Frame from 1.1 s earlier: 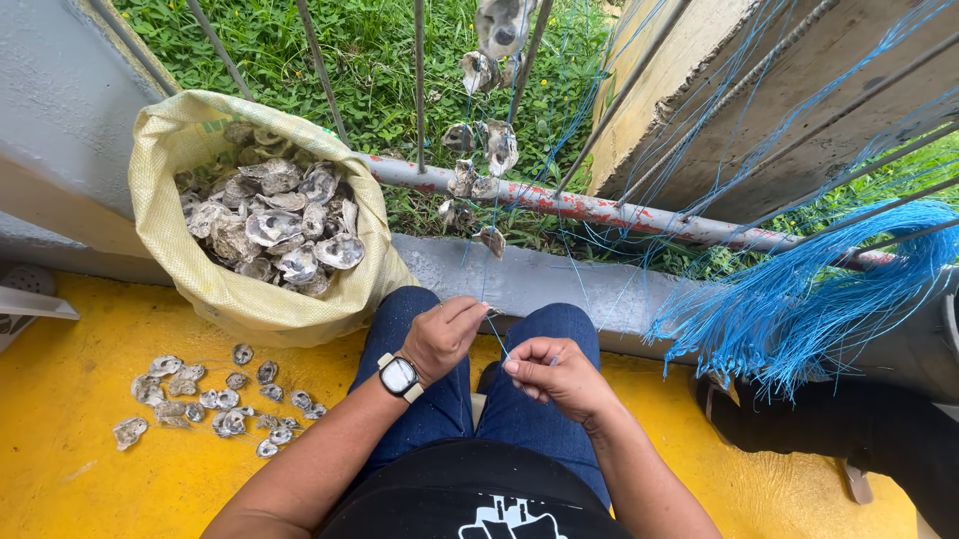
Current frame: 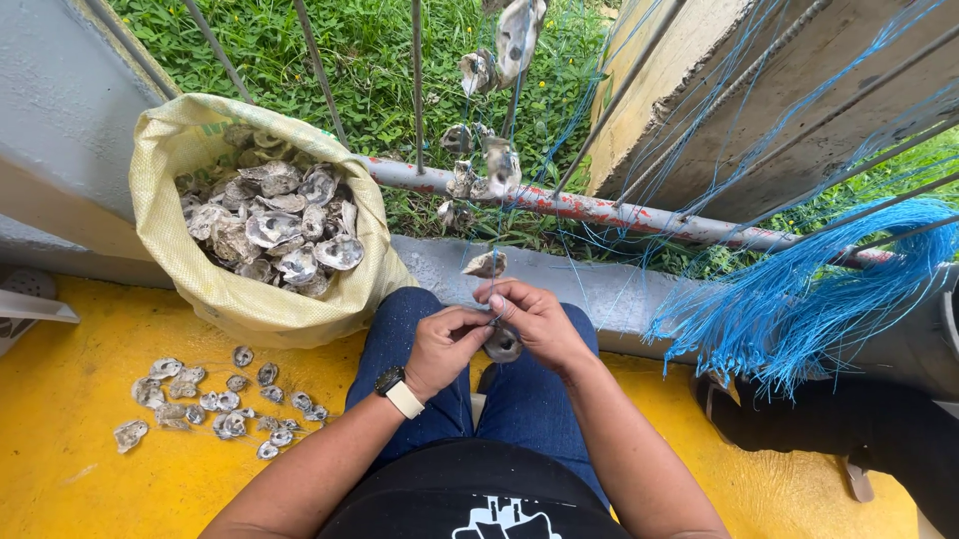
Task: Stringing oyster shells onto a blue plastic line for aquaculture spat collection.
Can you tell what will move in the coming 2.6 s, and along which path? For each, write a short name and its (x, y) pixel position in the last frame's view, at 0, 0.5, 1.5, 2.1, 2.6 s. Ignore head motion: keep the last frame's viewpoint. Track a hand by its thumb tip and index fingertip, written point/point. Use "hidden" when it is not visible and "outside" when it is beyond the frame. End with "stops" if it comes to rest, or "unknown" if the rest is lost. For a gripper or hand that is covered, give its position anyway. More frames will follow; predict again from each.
grey oyster shell: (503, 343) (496, 326) (493, 313) (476, 275) (476, 275)
left hand: (488, 329)/(490, 319) (485, 317)/(489, 308) (492, 299)/(491, 299) (385, 287)/(385, 276) (259, 217)/(262, 209)
right hand: (494, 301)/(482, 300) (517, 339)/(517, 330) (496, 367)/(503, 365) (520, 340)/(512, 321) (516, 340)/(513, 324)

